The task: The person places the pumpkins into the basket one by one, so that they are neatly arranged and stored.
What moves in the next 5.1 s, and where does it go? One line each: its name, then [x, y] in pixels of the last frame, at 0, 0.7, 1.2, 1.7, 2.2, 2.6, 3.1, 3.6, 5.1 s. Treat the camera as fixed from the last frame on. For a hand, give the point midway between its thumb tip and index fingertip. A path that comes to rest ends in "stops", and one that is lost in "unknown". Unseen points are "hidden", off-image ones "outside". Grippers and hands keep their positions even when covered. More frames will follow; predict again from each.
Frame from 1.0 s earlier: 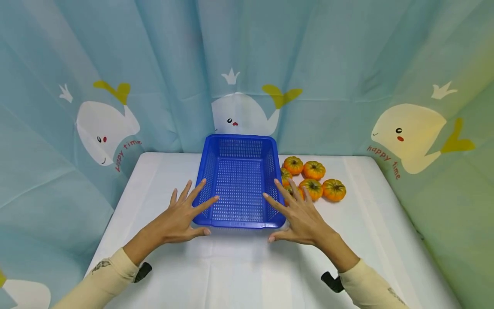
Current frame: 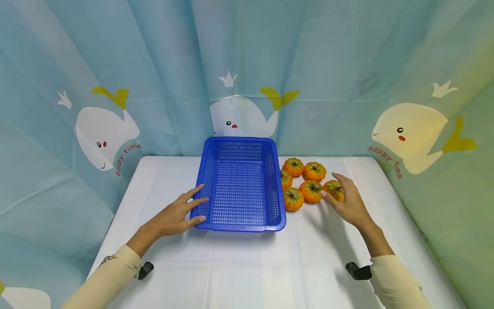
small orange pumpkin: [333, 191] [333, 191] [333, 191] [334, 192] [335, 188] [326, 180] [304, 176] [285, 167] [242, 155]
right hand: [336, 184] [347, 186] [344, 187] [343, 189] [345, 185] [335, 177] [314, 173] [296, 165] [252, 153]

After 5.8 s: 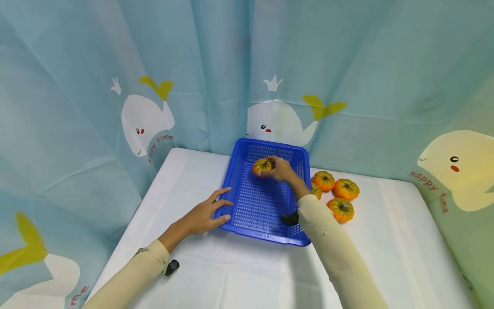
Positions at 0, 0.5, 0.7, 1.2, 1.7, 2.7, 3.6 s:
small orange pumpkin: [263, 168] [256, 169] stops
right hand: [274, 165] [267, 168] [266, 167] [266, 166] [265, 166] [270, 154] [327, 180]

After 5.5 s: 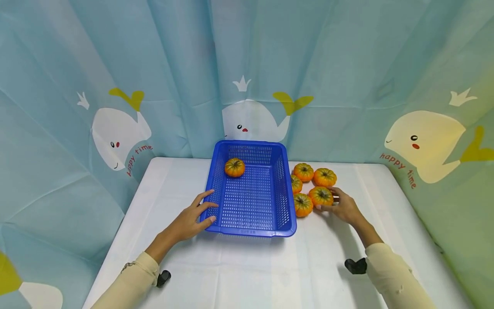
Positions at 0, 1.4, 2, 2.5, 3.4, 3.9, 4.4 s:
small orange pumpkin: [320, 197] [322, 185] [307, 177] [293, 177] [276, 168] [260, 169] [250, 173]
right hand: [333, 197] [334, 184] [319, 177] [304, 176] [287, 168] [270, 168] [260, 172]

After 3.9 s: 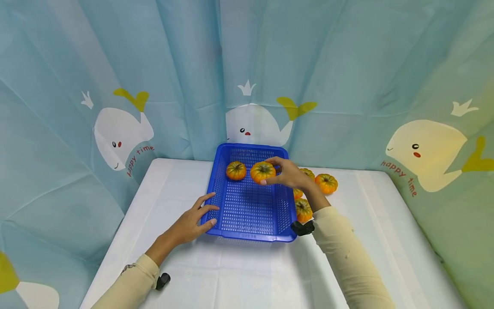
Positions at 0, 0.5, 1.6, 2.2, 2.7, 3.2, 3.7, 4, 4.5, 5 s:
small orange pumpkin: [262, 173] [252, 177] [236, 189] stops
right hand: [272, 172] [262, 176] [249, 187] [247, 189] [248, 191] [249, 189] [255, 178] [263, 170] [286, 173] [302, 184]

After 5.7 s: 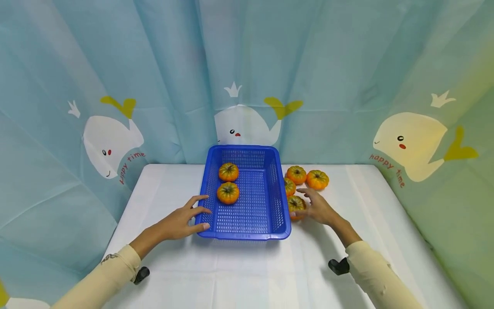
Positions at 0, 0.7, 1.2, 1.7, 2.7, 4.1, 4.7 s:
small orange pumpkin: [296, 207] [295, 206] [296, 206] [300, 202] [305, 184] [280, 166] [264, 167]
right hand: [304, 201] [304, 206] [304, 207] [309, 202] [314, 184] [288, 167] [273, 167]

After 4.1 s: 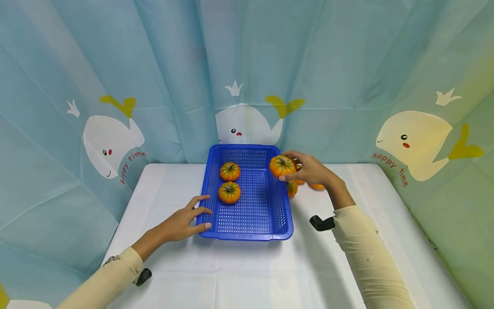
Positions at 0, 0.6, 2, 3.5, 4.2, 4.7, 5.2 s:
small orange pumpkin: [283, 167] [266, 167] [247, 179] [237, 187] [229, 190] stops
right hand: [291, 166] [275, 166] [258, 178] [250, 186] [244, 188] [243, 187] [250, 173]

